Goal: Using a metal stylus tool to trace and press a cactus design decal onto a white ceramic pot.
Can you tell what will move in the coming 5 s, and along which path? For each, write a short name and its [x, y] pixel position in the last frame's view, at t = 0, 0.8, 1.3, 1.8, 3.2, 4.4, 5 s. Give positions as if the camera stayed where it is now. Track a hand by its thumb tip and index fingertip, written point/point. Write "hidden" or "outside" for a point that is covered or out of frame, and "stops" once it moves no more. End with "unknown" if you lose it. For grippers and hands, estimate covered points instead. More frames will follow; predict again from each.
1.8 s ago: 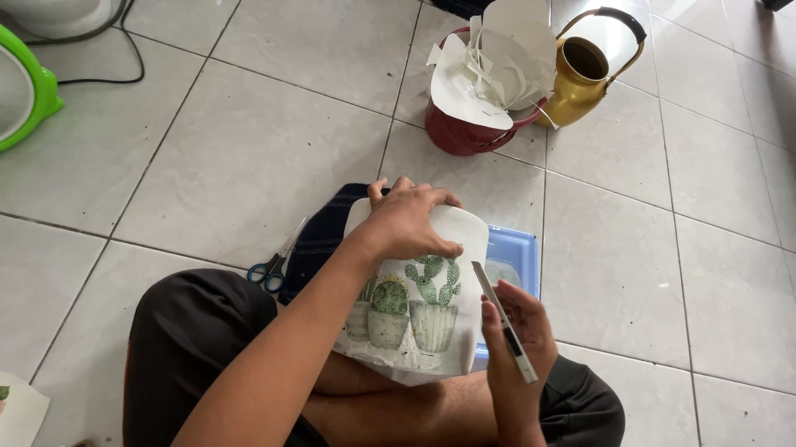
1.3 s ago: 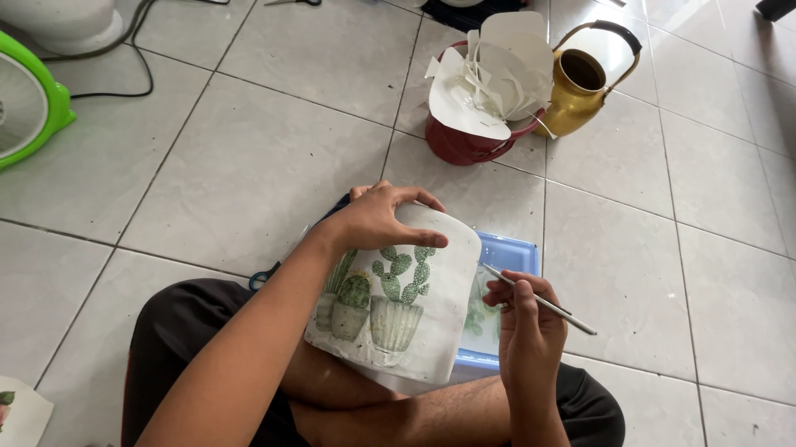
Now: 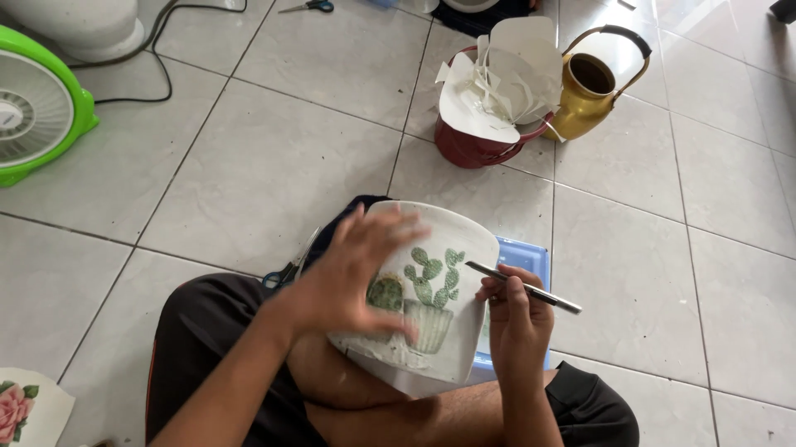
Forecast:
white ceramic pot with cactus design: [417, 291] [426, 271] [439, 264] [424, 277] [446, 277] [448, 267] [446, 267]
slim metal craft knife: [524, 287] [529, 260] [537, 264] [515, 277] [554, 282] [524, 274] [514, 272]
left hand: [417, 341]/[432, 232] [424, 354]/[410, 270] [437, 317]/[444, 245] [341, 221]/[365, 244] [405, 292]/[413, 239] [461, 296]/[456, 249] [457, 295]/[454, 249]
right hand: [515, 282]/[500, 272] [527, 253]/[512, 245] [533, 258]/[520, 246] [503, 268]/[493, 255] [544, 275]/[532, 268] [510, 264]/[504, 269] [499, 264]/[497, 269]

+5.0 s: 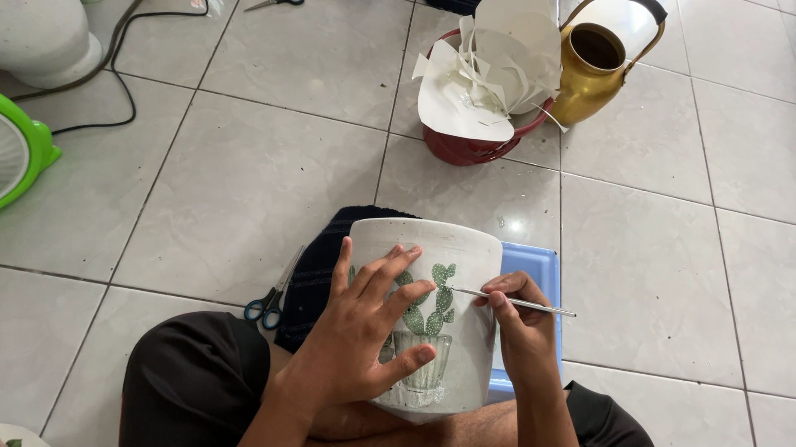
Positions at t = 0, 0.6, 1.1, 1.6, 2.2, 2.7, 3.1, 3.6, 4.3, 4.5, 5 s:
white ceramic pot with cactus design: [423, 315] [422, 312] [421, 313] [422, 313] [421, 307] [423, 308] [424, 306] [422, 302] [417, 300] stops
slim metal craft knife: [511, 300] [510, 299] [510, 302] [510, 306] [499, 339] [474, 357] [472, 362] [468, 363] [450, 372] [446, 371] [620, 430]
left hand: [436, 352]/[435, 288] [435, 347]/[433, 287] [434, 346]/[433, 288] [430, 340]/[435, 289] [430, 340]/[429, 286] [452, 362]/[449, 289] [454, 357]/[451, 287] [450, 354]/[447, 286] [439, 358]/[443, 289] [423, 337]/[431, 272] [269, 313]/[287, 285]
right hand: [493, 292]/[492, 296] [492, 290]/[491, 295] [493, 293]/[493, 299] [495, 298]/[492, 301] [478, 314]/[475, 307] [461, 331]/[465, 323] [459, 337]/[464, 330] [457, 340]/[462, 334] [438, 352]/[452, 340] [439, 350]/[449, 342] [654, 400]/[585, 394]

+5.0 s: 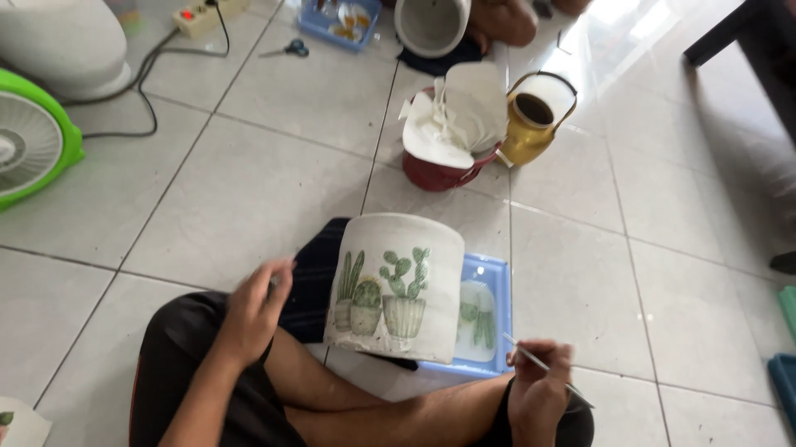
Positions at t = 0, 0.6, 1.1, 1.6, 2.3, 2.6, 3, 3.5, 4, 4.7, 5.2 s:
slim metal craft knife: [549, 371] [511, 335] [645, 407] [504, 292] [469, 282] [468, 281] [467, 281] [464, 274] [460, 266] [455, 253] [453, 247]
left hand: [287, 275]/[296, 262] [310, 376]/[310, 340] [358, 432]/[374, 386] [378, 374]/[380, 319] [403, 340]/[410, 296] [403, 336]/[412, 293] [403, 337]/[412, 294] [399, 339]/[409, 293] [396, 338]/[406, 295] stops
right hand: [570, 347]/[524, 348] [500, 329]/[495, 309] [617, 384]/[590, 366] [493, 289]/[490, 291] [461, 279]/[461, 284] [458, 279]/[458, 282] [458, 278]/[459, 281] [456, 273]/[455, 277] [454, 264]/[451, 270] [451, 255]/[448, 259] [449, 249]/[449, 254]

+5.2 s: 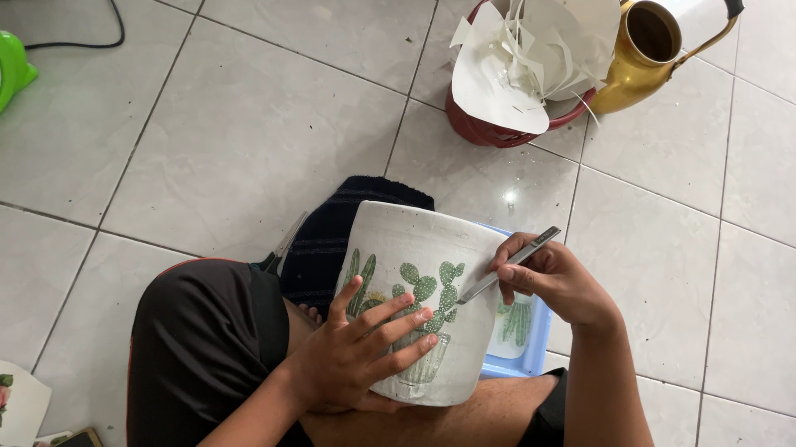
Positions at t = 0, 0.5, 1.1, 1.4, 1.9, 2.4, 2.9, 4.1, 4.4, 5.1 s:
slim metal craft knife: [507, 266] [528, 315] [518, 341] [518, 341] [519, 345] [512, 359] [505, 364] [501, 373] [502, 372] [549, 326]
left hand: [408, 413]/[433, 340] [421, 414]/[442, 339] [422, 420]/[442, 342] [427, 415]/[442, 343] [427, 414]/[443, 343] [429, 414]/[443, 346] [428, 412]/[443, 345] [429, 421]/[445, 350] [427, 419]/[444, 348] [413, 420]/[428, 349]
right hand: [501, 270]/[499, 272] [511, 309]/[512, 309] [508, 327]/[503, 332] [506, 327]/[502, 333] [505, 328]/[503, 333] [502, 344]/[500, 348] [496, 352]/[496, 352] [495, 358]/[491, 364] [496, 358]/[489, 364] [533, 317]/[532, 315]

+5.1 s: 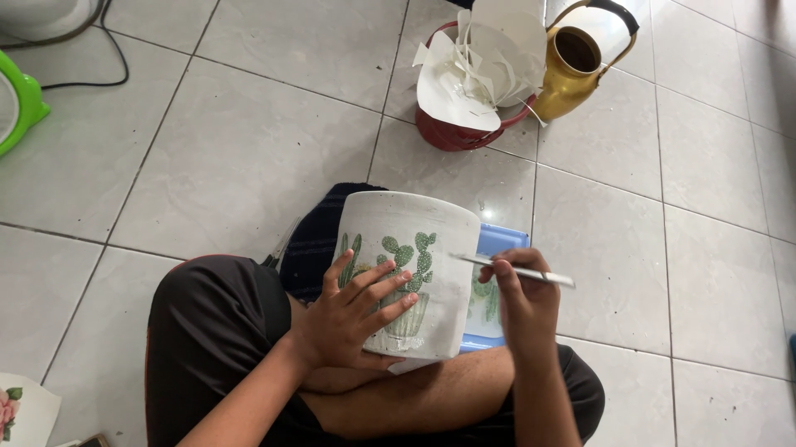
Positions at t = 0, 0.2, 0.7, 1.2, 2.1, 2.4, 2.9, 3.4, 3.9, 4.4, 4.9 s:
slim metal craft knife: [512, 269] [485, 256] [475, 252] [472, 252] [472, 246] [471, 243] [471, 245] [471, 243] [472, 246] [480, 252] [484, 260]
left hand: [408, 362]/[415, 299] [400, 367]/[412, 299] [388, 361]/[407, 297] [387, 360]/[398, 296] [393, 364]/[406, 309] [395, 362]/[406, 308] [398, 362]/[407, 310] [397, 362]/[408, 310] [394, 362]/[407, 310] [398, 364]/[407, 312] [400, 365]/[408, 311]
right hand: [499, 264]/[498, 263] [471, 258]/[472, 263] [465, 255]/[465, 255] [462, 255]/[463, 257] [458, 250]/[461, 255] [457, 248]/[461, 254] [456, 250]/[461, 255] [459, 247]/[464, 250] [461, 246]/[466, 249] [467, 249]/[473, 257] [473, 254]/[478, 259]

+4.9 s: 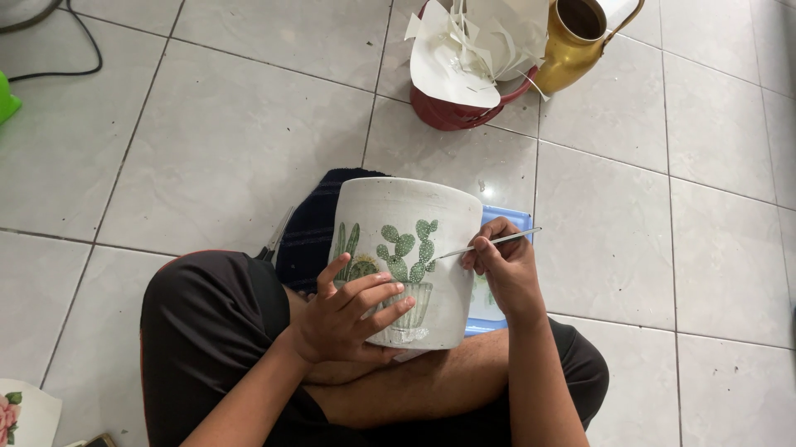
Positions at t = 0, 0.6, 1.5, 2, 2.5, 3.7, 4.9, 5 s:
slim metal craft knife: [489, 243] [494, 253] [512, 258] [492, 260] [495, 256] [497, 244] [506, 239] [508, 238]
right hand: [477, 238]/[481, 243] [484, 245]/[486, 249] [503, 252]/[505, 254] [475, 254]/[482, 257] [481, 252]/[486, 254] [477, 236]/[487, 239] [490, 231]/[498, 234] [493, 230]/[500, 233]

